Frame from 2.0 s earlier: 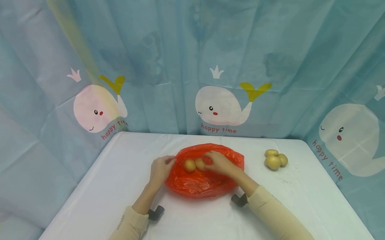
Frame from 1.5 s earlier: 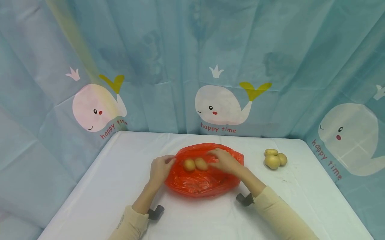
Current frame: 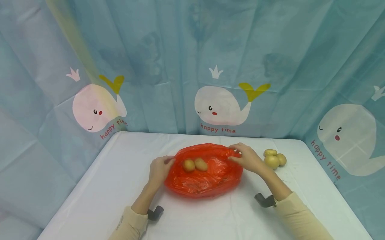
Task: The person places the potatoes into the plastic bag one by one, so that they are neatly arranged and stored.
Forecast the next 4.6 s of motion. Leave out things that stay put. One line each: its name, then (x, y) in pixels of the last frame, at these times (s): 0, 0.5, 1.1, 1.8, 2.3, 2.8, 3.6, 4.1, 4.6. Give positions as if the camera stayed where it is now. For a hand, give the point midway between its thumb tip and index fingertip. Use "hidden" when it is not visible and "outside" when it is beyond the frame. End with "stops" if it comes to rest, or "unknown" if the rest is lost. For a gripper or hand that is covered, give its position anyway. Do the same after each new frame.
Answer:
right hand: (225, 154) (232, 153) (241, 150) (252, 152) (257, 153) (260, 155) (266, 158) (267, 161) (267, 163)

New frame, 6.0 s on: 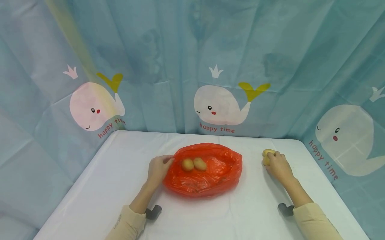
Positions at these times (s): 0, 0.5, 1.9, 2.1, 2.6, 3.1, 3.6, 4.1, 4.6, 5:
round yellow potato: (268, 161) (268, 161) (265, 162) (264, 161) (263, 159) (261, 157) (260, 152) (257, 150) (250, 148) (246, 146)
right hand: (266, 163) (266, 162) (262, 162) (261, 161) (259, 159) (258, 157) (257, 153) (254, 150) (247, 148) (241, 146)

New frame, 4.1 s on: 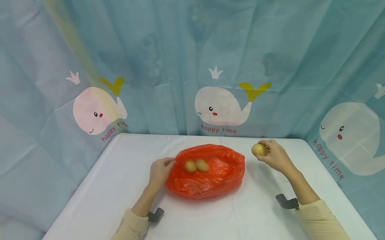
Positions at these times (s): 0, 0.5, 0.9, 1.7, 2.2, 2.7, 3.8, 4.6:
round yellow potato: (259, 150) (252, 149) (248, 147) (238, 146) (233, 148) (227, 150) (219, 156) (215, 161)
right hand: (256, 151) (249, 149) (243, 147) (234, 146) (227, 149) (221, 152) (212, 159) (208, 162)

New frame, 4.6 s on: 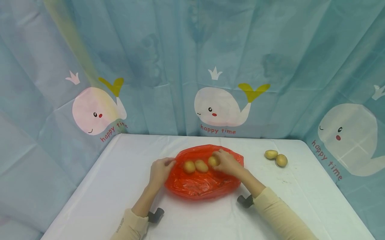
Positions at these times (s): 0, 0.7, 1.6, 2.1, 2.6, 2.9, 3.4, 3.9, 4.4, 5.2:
right hand: (208, 163) (207, 164) (209, 163) (211, 160) (220, 155) (227, 153) (238, 150) (245, 149) (252, 149) (262, 151)

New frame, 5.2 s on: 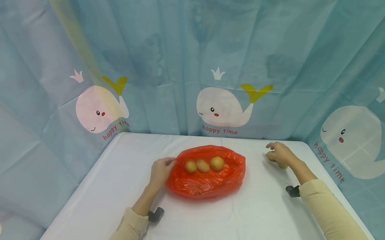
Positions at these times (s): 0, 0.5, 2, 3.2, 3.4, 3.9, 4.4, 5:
small oval yellow potato: (272, 157) (272, 157) (271, 155) (269, 152) (267, 151) (264, 149) (261, 148) (257, 148)
right hand: (264, 152) (267, 153) (268, 155) (265, 152) (262, 150) (259, 149) (256, 149) (252, 148)

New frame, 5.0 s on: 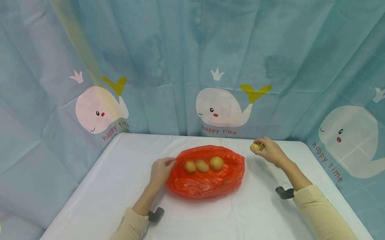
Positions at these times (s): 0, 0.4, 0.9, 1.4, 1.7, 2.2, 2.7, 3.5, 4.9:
small oval yellow potato: (256, 147) (254, 147) (249, 147) (245, 147) (241, 147) (235, 150) (226, 153) (211, 158) (194, 173)
right hand: (251, 148) (248, 148) (244, 148) (239, 148) (235, 149) (229, 151) (219, 154) (204, 161) (186, 174)

